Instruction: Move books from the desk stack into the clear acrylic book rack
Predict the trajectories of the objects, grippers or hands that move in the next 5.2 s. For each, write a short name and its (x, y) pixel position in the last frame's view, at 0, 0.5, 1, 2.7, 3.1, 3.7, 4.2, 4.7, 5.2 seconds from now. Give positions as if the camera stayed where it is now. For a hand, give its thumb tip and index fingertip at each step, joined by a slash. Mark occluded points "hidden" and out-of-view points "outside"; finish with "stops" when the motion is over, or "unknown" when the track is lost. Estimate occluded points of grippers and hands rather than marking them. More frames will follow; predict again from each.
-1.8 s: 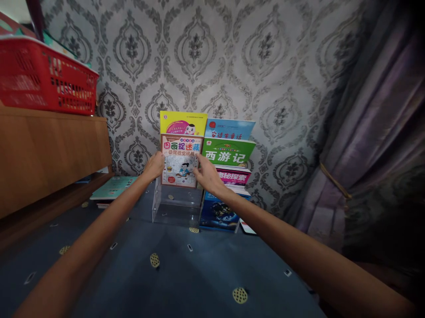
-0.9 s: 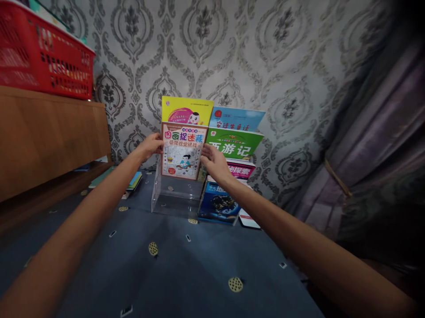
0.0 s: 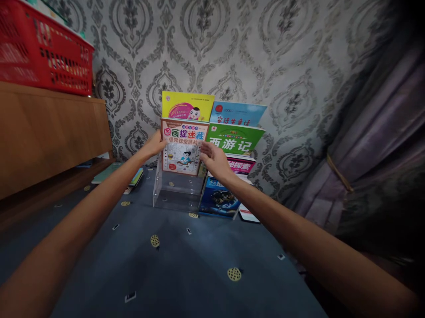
teal and white Journey to the West book: (112, 174) (112, 174) (116, 175) (135, 242) (136, 250) (194, 279) (250, 300) (246, 300) (244, 314)
right hand: (200, 155)/(196, 142) (199, 155)/(195, 141) (183, 229)/(171, 214) (193, 248)/(183, 240) (195, 249)/(184, 243) (237, 238)/(229, 231) (224, 267)/(211, 245) (252, 285)/(243, 252) outside/(252, 277)

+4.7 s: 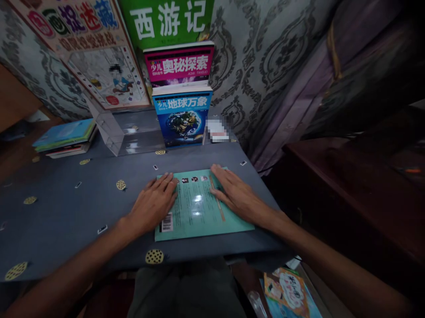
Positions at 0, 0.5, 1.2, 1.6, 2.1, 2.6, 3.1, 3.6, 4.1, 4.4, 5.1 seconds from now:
teal and white Journey to the West book: (199, 203) (197, 210) (203, 269) (197, 202) (189, 191) (190, 190) (187, 196) (196, 208) (193, 204) (190, 205) (188, 200)
left hand: (175, 193)/(177, 181) (174, 206)/(172, 189) (151, 269)/(173, 245) (149, 210)/(158, 211) (158, 179)/(158, 182) (169, 181)/(172, 168) (168, 186)/(165, 180) (174, 194)/(172, 190) (170, 188)/(170, 174) (168, 188)/(166, 168) (171, 184)/(172, 180)
right hand: (209, 191)/(205, 169) (217, 209)/(211, 185) (258, 298)/(232, 267) (250, 192)/(238, 181) (203, 173)/(199, 164) (203, 173)/(201, 161) (221, 196)/(208, 184) (187, 173)/(175, 167) (200, 202)/(199, 182) (208, 215)/(204, 193) (200, 204)/(198, 186)

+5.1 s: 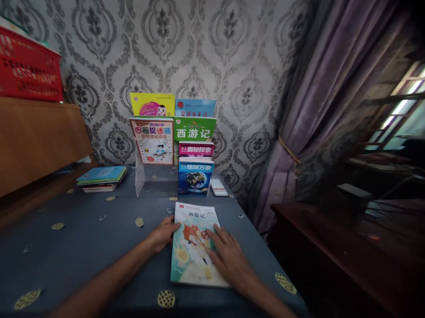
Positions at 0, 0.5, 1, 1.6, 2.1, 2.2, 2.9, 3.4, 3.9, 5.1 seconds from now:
teal and white Journey to the West book: (197, 242) (166, 233) (168, 222) (170, 221) (169, 223) (170, 222) (165, 225) (166, 224) (167, 226) (162, 232)
left hand: (185, 223)/(185, 220) (169, 208)/(173, 205) (200, 236)/(195, 226) (199, 229)/(194, 231) (199, 238)/(195, 231) (194, 242)/(190, 229) (168, 274)/(173, 244) (168, 259)/(171, 247) (167, 259)/(171, 247) (154, 206)/(155, 203)
right hand: (208, 248)/(205, 231) (213, 222)/(208, 214) (206, 218)/(199, 211) (210, 216)/(203, 212) (206, 227)/(198, 225) (206, 229)/(198, 226) (194, 214)/(187, 208) (186, 233)/(177, 229) (182, 261)/(173, 260) (179, 217)/(183, 206)

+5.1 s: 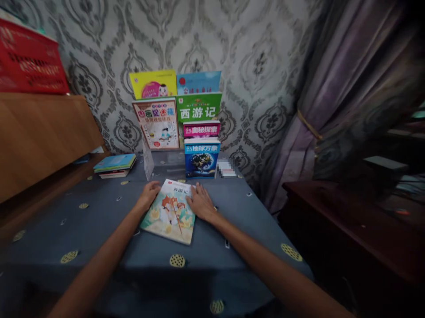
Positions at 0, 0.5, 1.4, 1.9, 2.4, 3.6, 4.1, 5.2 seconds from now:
teal and white Journey to the West book: (173, 209) (175, 202) (186, 213) (187, 213) (186, 212) (176, 216) stops
left hand: (164, 187)/(164, 185) (169, 178)/(170, 176) (183, 213)/(186, 207) (172, 214)/(177, 210) (180, 239)/(180, 209) (179, 220)/(181, 208) (176, 261)/(187, 225) (179, 244)/(186, 234)
right hand: (187, 196)/(191, 186) (190, 186)/(190, 175) (207, 195)/(202, 192) (170, 202)/(161, 199) (180, 191)/(174, 187) (195, 201)/(193, 192) (193, 251)/(181, 234) (191, 257)/(181, 243)

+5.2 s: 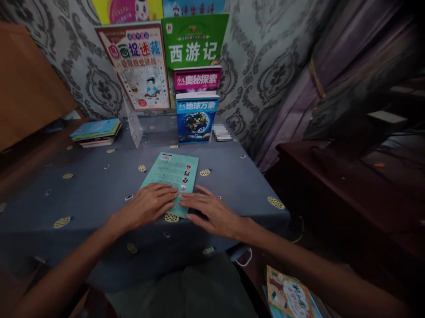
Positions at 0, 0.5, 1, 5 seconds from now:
teal and white Journey to the West book: (169, 182) (170, 184) (181, 207) (154, 117)
left hand: (174, 205)/(181, 196) (156, 174)/(158, 166) (150, 202)/(162, 186) (123, 96)/(135, 115)
right hand: (187, 215)/(176, 205) (187, 166)/(185, 157) (202, 207)/(191, 186) (166, 100)/(173, 108)

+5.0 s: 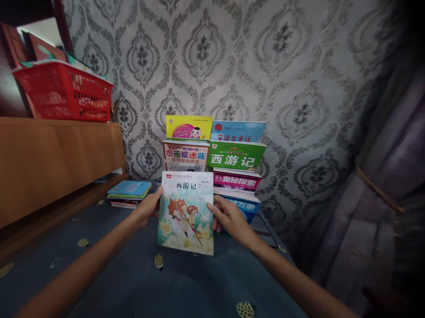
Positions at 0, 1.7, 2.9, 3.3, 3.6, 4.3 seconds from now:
teal and white Journey to the West book: (187, 212) (185, 154) (185, 160) (185, 164) stops
left hand: (164, 185)/(168, 199) (158, 139)/(169, 147) (167, 149)/(167, 160) (167, 157)/(164, 150) (167, 158)/(168, 154) (168, 161)/(171, 162)
right hand: (204, 205)/(208, 209) (201, 155)/(201, 152) (207, 153)/(207, 133) (208, 159)/(200, 144) (207, 167)/(199, 154) (203, 169)/(196, 157)

